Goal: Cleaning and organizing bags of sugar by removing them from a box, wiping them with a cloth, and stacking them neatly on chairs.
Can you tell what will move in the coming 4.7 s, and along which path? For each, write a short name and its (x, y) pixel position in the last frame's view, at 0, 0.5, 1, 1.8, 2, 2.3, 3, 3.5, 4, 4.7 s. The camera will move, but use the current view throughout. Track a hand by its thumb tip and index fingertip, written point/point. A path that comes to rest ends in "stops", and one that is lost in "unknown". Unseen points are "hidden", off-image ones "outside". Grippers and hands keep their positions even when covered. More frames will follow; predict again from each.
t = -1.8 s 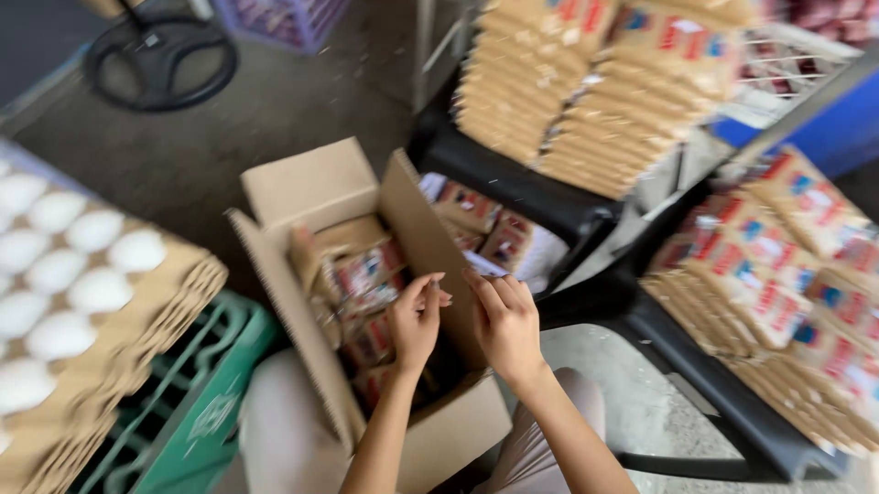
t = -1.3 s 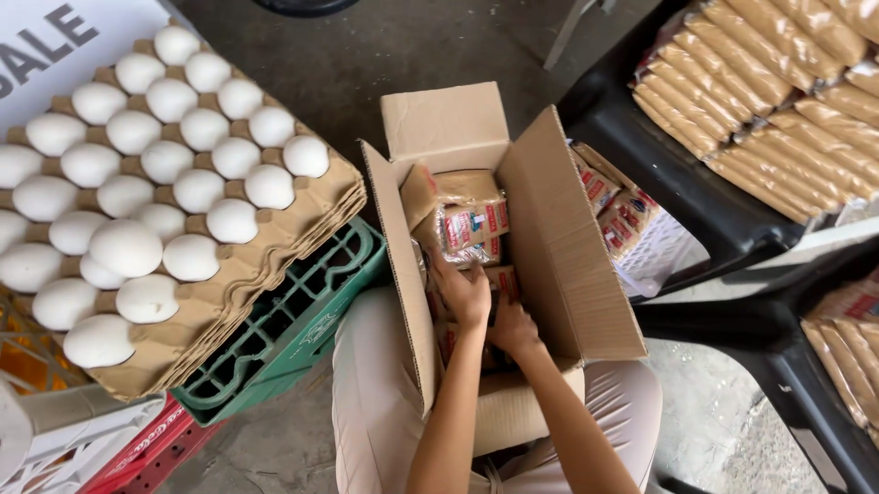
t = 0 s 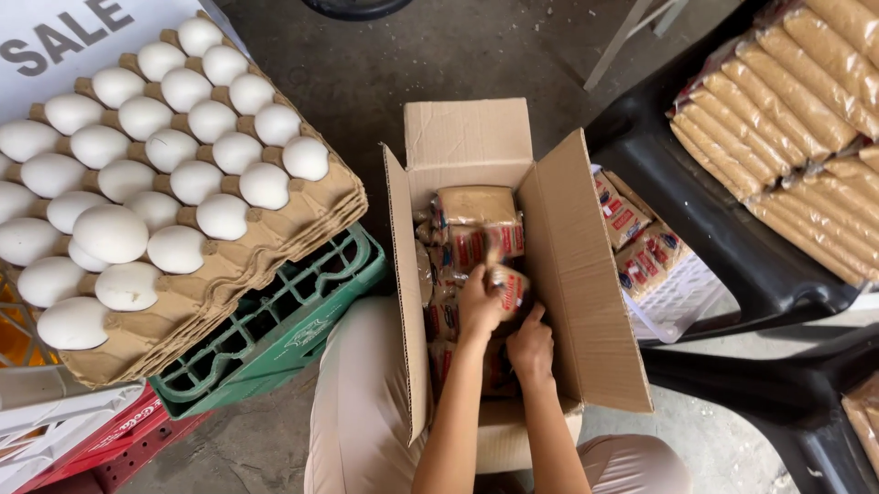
gray cloth: hidden hidden (525, 286) (548, 293) (549, 306) (592, 312) (655, 329) (562, 334) (544, 383) (567, 388)
bag of brown sugar: (503, 279) (495, 303) (488, 298) (508, 286) (507, 289) (530, 348) (552, 379) (537, 369) (543, 354) (530, 326)
left hand: (502, 286)/(491, 265) (444, 294)/(436, 290) (456, 288)/(432, 293) (505, 296)/(478, 283) (500, 310)/(472, 281) (440, 349)/(482, 328) (507, 356)/(539, 323) (489, 330)/(541, 307) (501, 326)/(541, 317) (523, 327)/(518, 291)
right hand: (520, 332)/(539, 308) (524, 328)/(545, 298) (525, 297)/(537, 282) (566, 300)/(558, 289) (571, 312)/(559, 295) (567, 322)/(573, 304) (644, 360)/(678, 301) (539, 389)/(526, 322) (529, 443)/(505, 377) (590, 377)/(565, 355)

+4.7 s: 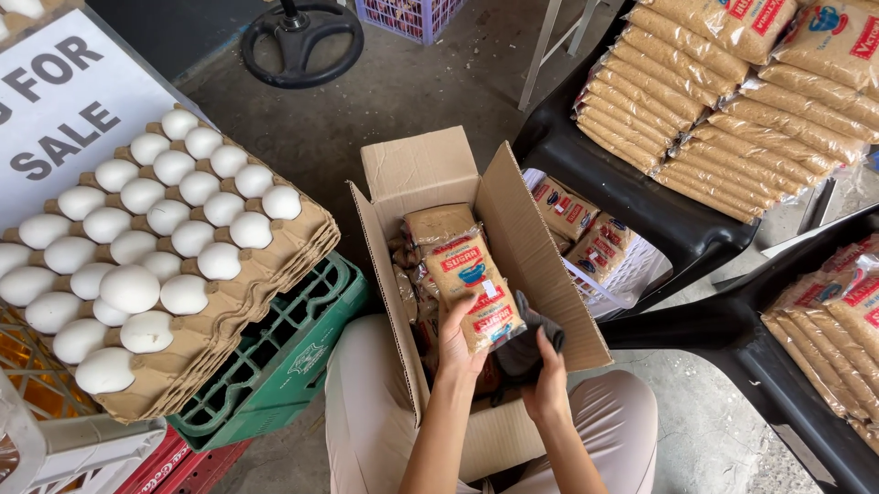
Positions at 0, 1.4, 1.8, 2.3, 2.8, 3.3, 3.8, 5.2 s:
gray cloth: (525, 346) (476, 278) (461, 332) (497, 360) (490, 371) hidden hidden hidden
bag of brown sugar: (474, 291) (473, 329) (471, 319) (439, 318) (462, 312) (527, 325) (563, 342) outside
left hand: (471, 296)/(465, 270) (439, 297)/(484, 276) (432, 315)/(470, 301) (396, 306)/(436, 270) (432, 302)/(445, 278) (481, 295)/(476, 280) (512, 313)/(518, 301) outside
right hand: (540, 331)/(519, 319) (478, 318)/(458, 269) (465, 391)/(437, 342) (509, 388)/(494, 372) (457, 379)/(483, 307) (562, 336)/(540, 323) (605, 339)/(590, 333) outside

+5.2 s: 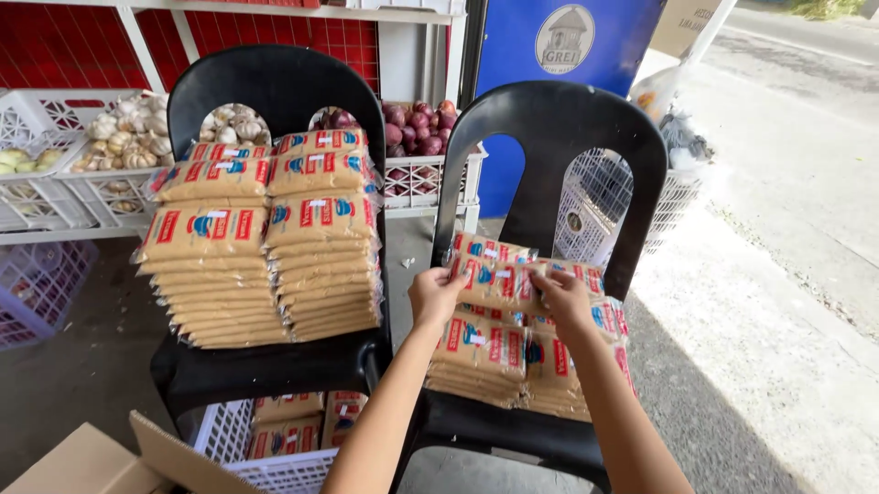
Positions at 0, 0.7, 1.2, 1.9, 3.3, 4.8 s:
left hand: (467, 276)/(461, 279) (461, 278)/(445, 267) (457, 281)/(454, 276) (456, 282)/(450, 278) (482, 314)/(441, 267) (468, 287)/(455, 270)
right hand: (535, 274)/(532, 275) (531, 279)/(538, 266) (531, 286)/(536, 269) (522, 289)/(533, 273) (508, 293)/(529, 272) (528, 287)/(527, 269)

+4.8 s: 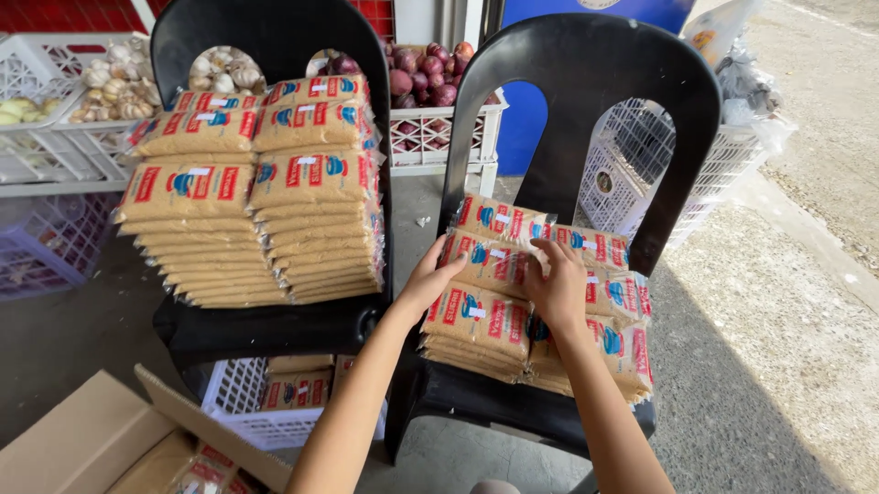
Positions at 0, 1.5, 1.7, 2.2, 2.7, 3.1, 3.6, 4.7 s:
left hand: (466, 258)/(454, 237) outside outside outside outside outside outside outside
right hand: (533, 261)/(534, 240) outside outside outside/(249, 493) outside outside outside outside

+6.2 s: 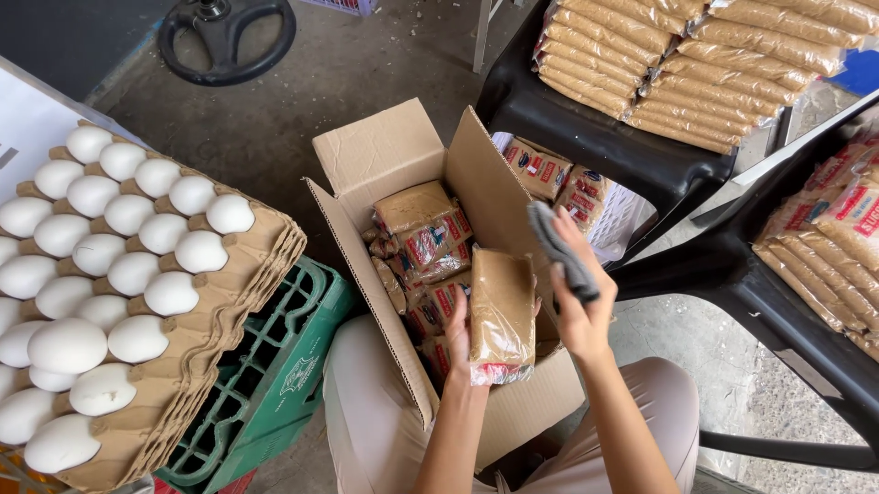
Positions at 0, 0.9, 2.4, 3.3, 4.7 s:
gray cloth: (562, 251) (480, 326) hidden (593, 339) (593, 339)
bag of brown sugar: (501, 314) (477, 282) (565, 302) outside outside
left hand: (453, 283)/(505, 266) (436, 271)/(482, 249) (509, 282)/(503, 259) outside outside
right hand: (552, 268)/(559, 222) (478, 378)/(454, 340) (605, 311)/(586, 303) outside outside

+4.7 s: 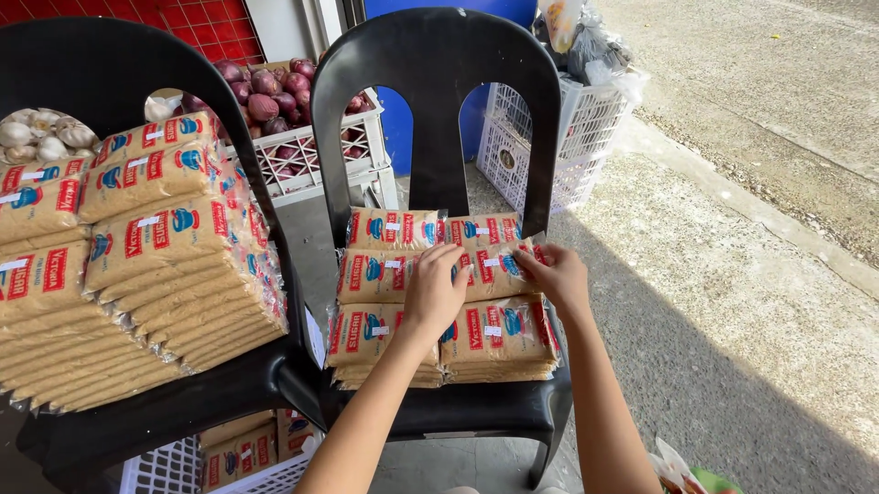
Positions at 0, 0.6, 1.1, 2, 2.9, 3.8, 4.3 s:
bag of brown sugar: (494, 270) (496, 269) (496, 270) (456, 320) hidden hidden hidden
left hand: (465, 269)/(458, 248) (484, 279)/(473, 245) (482, 284)/(475, 247) outside outside outside outside
right hand: (518, 253)/(527, 260) (519, 253)/(521, 257) (504, 284)/(493, 263) (304, 489)/(289, 437) outside outside outside

